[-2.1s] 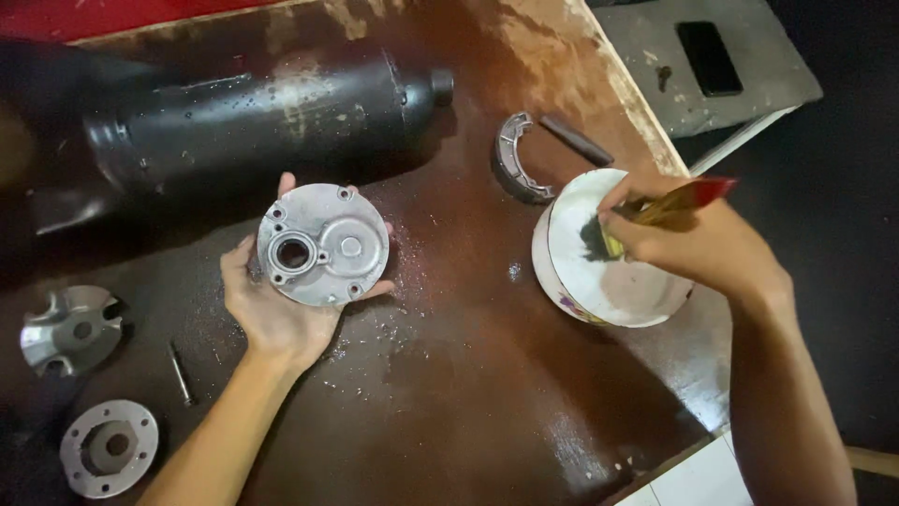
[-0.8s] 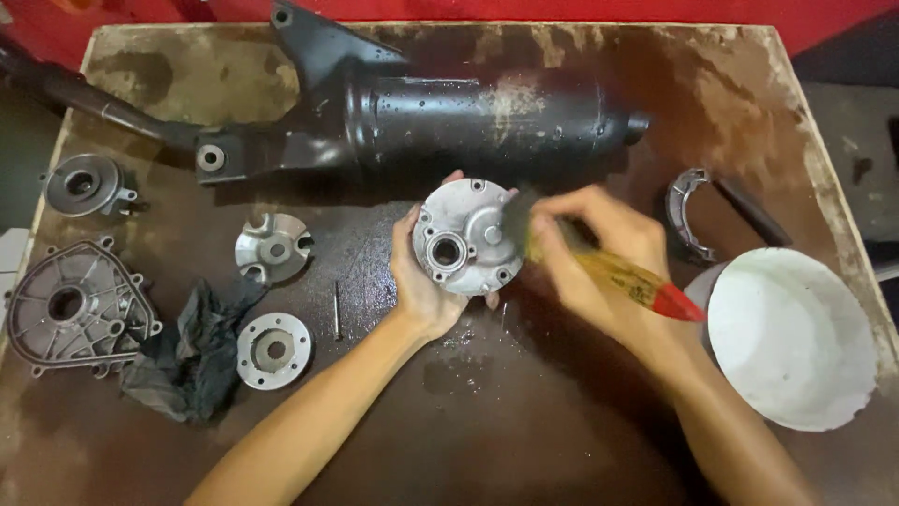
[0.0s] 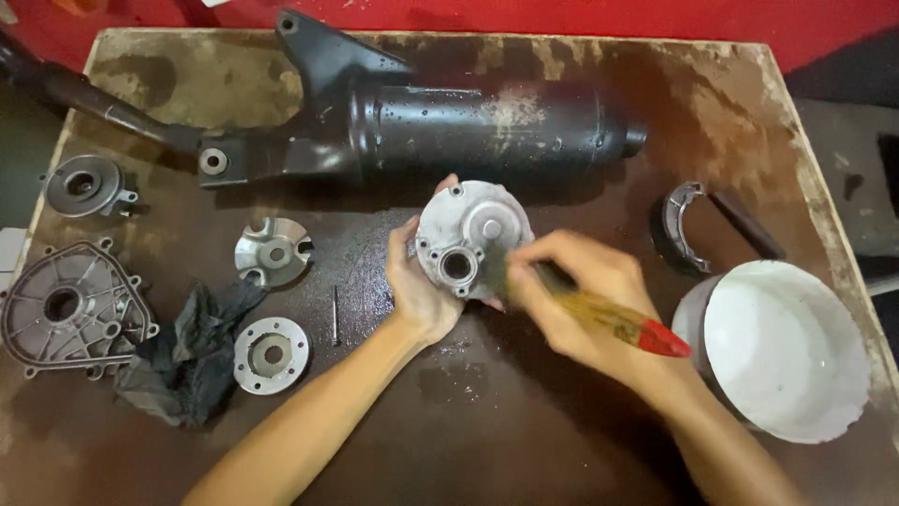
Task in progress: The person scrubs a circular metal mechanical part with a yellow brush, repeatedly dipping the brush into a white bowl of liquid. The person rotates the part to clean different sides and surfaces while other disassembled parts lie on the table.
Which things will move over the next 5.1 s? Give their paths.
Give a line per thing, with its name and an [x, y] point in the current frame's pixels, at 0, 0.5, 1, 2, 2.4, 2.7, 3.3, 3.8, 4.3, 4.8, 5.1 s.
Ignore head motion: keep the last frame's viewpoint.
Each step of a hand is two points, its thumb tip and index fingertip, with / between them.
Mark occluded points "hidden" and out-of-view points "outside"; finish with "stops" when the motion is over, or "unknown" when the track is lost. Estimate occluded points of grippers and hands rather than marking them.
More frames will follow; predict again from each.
round silver metal gear cover: [475, 239] [470, 249] [491, 282] [468, 249] [465, 251] [467, 254] [467, 256] [470, 259] [492, 285] [498, 285] [500, 285]
yellow brush with red tip: [590, 308] [604, 293] [585, 291] [593, 304] [585, 304] [590, 303] [593, 304] [594, 309] [602, 307] [598, 284] [600, 290]
left hand: [412, 218]/[455, 181] [414, 215]/[456, 171] [456, 225]/[523, 215] [407, 212]/[471, 182] [405, 214]/[469, 185] [411, 216]/[473, 191] [409, 215]/[475, 190] [414, 218]/[478, 195] [455, 231]/[519, 224] [459, 232]/[522, 243] [462, 241]/[523, 274]
right hand: [532, 247]/[535, 236] [541, 246]/[543, 232] [518, 276]/[512, 260] [513, 302]/[504, 282] [525, 278]/[515, 264] [510, 300]/[501, 285] [532, 257]/[532, 233] [523, 285]/[516, 268] [518, 290]/[513, 264] [519, 269]/[518, 243] [539, 243]/[540, 211]

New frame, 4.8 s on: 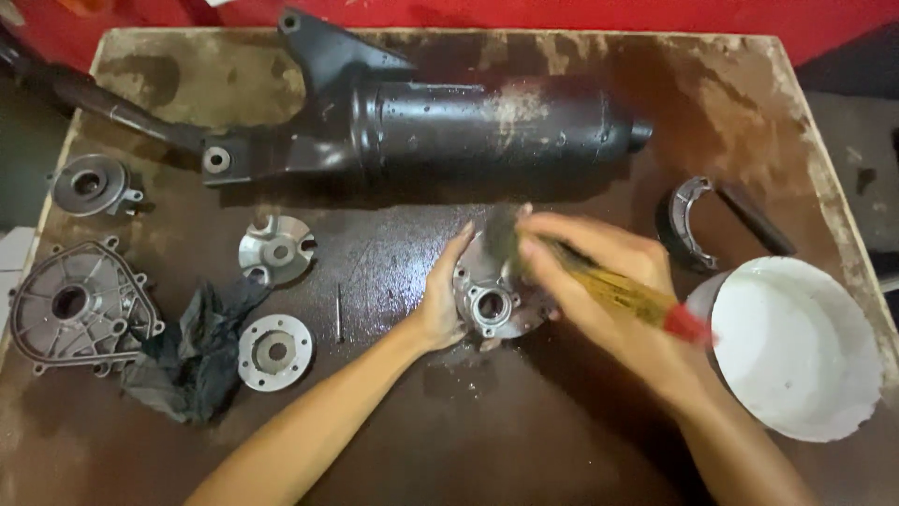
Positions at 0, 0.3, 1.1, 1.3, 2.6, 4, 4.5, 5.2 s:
round silver metal gear cover: [499, 284] [501, 284] [486, 265] [474, 265] [473, 259] [475, 254] [484, 270] [494, 271]
yellow brush with red tip: [598, 282] [601, 289] [614, 283] [608, 298] [607, 304] [622, 284] [600, 292] [572, 316]
left hand: [459, 231]/[523, 242] [462, 241]/[523, 273] [434, 219]/[503, 195] [419, 216]/[489, 193] [410, 230]/[475, 187] [421, 221]/[490, 184] [437, 229]/[498, 198] [451, 227]/[503, 196]
right hand: [519, 268]/[518, 242] [539, 241]/[539, 210] [533, 274]/[523, 240] [527, 298]/[510, 265] [547, 261]/[537, 235] [562, 238]/[555, 206] [538, 254]/[532, 224] [516, 265]/[511, 227]

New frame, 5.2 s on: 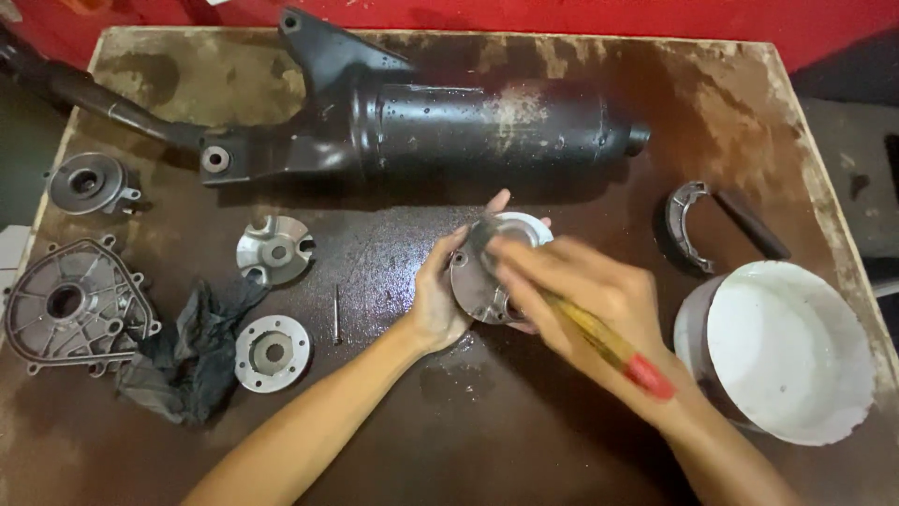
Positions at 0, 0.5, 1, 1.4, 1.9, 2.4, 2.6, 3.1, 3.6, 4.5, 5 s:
round silver metal gear cover: [494, 268] [494, 262] [478, 246] [478, 248] [474, 249] [471, 248] [469, 253] [485, 237] [486, 238] [474, 233] [473, 246]
yellow brush with red tip: [573, 313] [576, 314] [601, 313] [595, 317] [604, 298] [634, 304] [569, 380] [604, 294] [592, 299] outside [576, 292]
left hand: [453, 224]/[504, 194] [451, 229]/[495, 193] [422, 218]/[466, 185] [419, 218]/[471, 192] [418, 224]/[468, 197] [421, 211]/[480, 188] [399, 223]/[449, 200] [448, 229]/[508, 214] [429, 205]/[480, 174] [404, 200]/[475, 169] [419, 215]/[476, 180]
right hand: [518, 262]/[513, 224] [518, 270]/[509, 231] [531, 286]/[519, 254] [521, 302]/[504, 274] [529, 283]/[515, 257] [538, 277]/[524, 260] [498, 361]/[472, 336] [549, 253]/[542, 215] [543, 272]/[533, 241] [873, 245]/[873, 223] [508, 263]/[504, 241]

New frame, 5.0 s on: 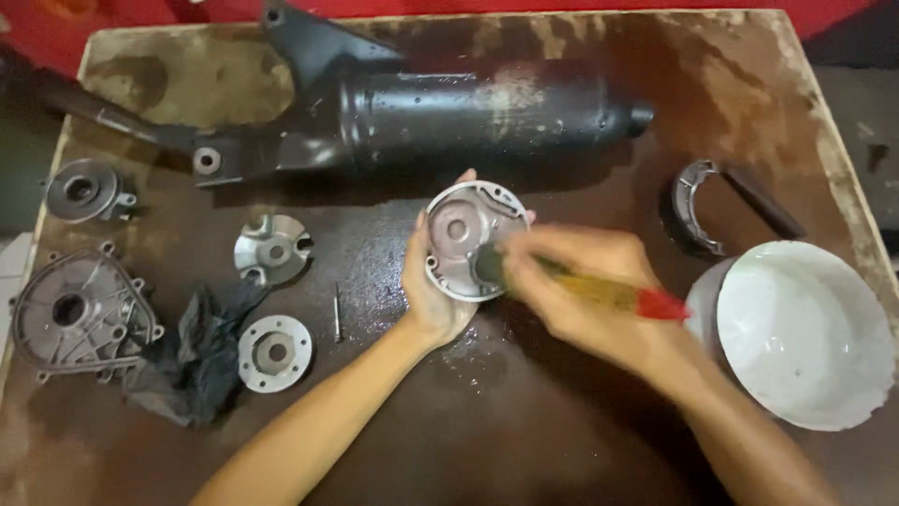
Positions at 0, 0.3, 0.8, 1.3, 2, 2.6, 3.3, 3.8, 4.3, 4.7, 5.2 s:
yellow brush with red tip: [583, 288] [587, 256] [580, 263] [583, 264] [551, 298] [585, 266] [564, 291] [551, 309] [580, 288] [565, 293] [561, 298]
left hand: [419, 210]/[478, 172] [416, 210]/[466, 170] [409, 211]/[459, 171] [411, 208]/[477, 176] [422, 210]/[498, 191] [416, 208]/[484, 181] [403, 208]/[465, 171] [402, 205]/[462, 168] [414, 212]/[473, 171] [403, 207]/[463, 168] [421, 210]/[479, 175]
right hand: [512, 259]/[507, 236] [520, 241]/[513, 224] [517, 249]/[506, 229] [507, 245]/[500, 222] [489, 271]/[477, 233] [506, 248]/[498, 230] [507, 258]/[497, 244] [502, 272]/[493, 254] [513, 248]/[507, 234] [504, 267]/[494, 251] [511, 265]/[496, 248]

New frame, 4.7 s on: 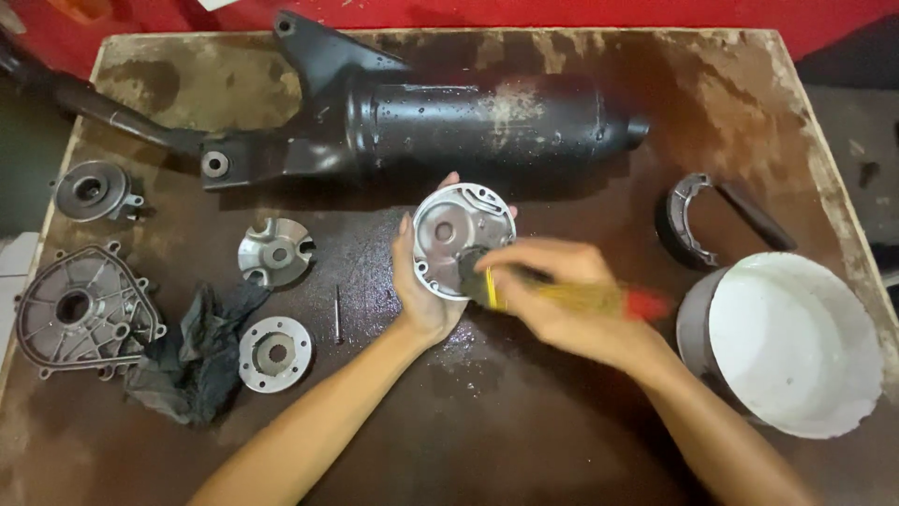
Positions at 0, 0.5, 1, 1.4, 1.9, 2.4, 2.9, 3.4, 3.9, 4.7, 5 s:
round silver metal gear cover: [465, 240] [473, 246] [484, 253] [483, 249] [472, 245] [464, 239] stops
yellow brush with red tip: [562, 295] [557, 300] [569, 299] [566, 287] [561, 293] [569, 290] [569, 294] [563, 301] [559, 300] [552, 298] [543, 294]
left hand: [403, 212]/[461, 174] [420, 215]/[476, 181] [426, 223]/[482, 194] [429, 216]/[489, 187] [424, 210]/[479, 180] [415, 210]/[464, 175] [419, 217]/[464, 177] [418, 216]/[464, 177] [415, 215]/[458, 175] [413, 203]/[470, 178] [417, 208]/[474, 180]
right hand: [501, 270]/[492, 255] [508, 268]/[493, 252] [509, 257]/[497, 238] [500, 260]/[491, 239] [509, 264]/[500, 247] [529, 259]/[518, 251] [539, 263]/[526, 258] [528, 267]/[518, 265] [523, 262]/[516, 258] [522, 265]/[540, 262] [508, 263]/[525, 256]

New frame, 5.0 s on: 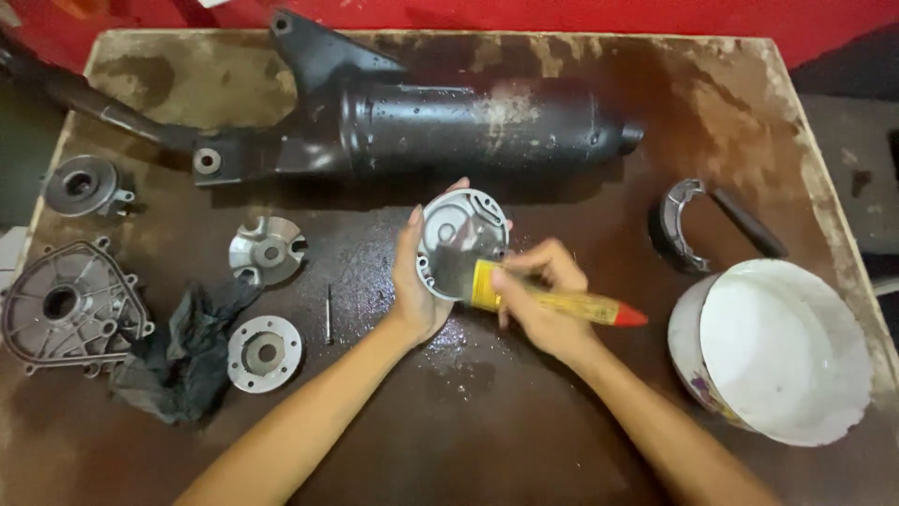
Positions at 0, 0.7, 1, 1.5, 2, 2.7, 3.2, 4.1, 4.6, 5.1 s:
yellow brush with red tip: [539, 297] [544, 290] [541, 301] [556, 280] [568, 274] [531, 307] [532, 284] [552, 255] [550, 268] [535, 284]
left hand: [415, 208]/[473, 182] [418, 211]/[470, 186] [412, 210]/[467, 184] [406, 208]/[456, 179] [417, 206]/[467, 183] [441, 221]/[489, 196] [424, 210]/[477, 191] [419, 207]/[472, 188] [424, 213]/[474, 191] [421, 210]/[481, 194]
right hand: [505, 265]/[522, 258] [509, 265]/[526, 257] [509, 268]/[527, 258] [520, 253]/[538, 249] [530, 247]/[547, 242] [486, 280]/[499, 264] [503, 284]/[500, 272] [522, 241]/[539, 237] [523, 250]/[547, 249] [519, 257]/[539, 259]

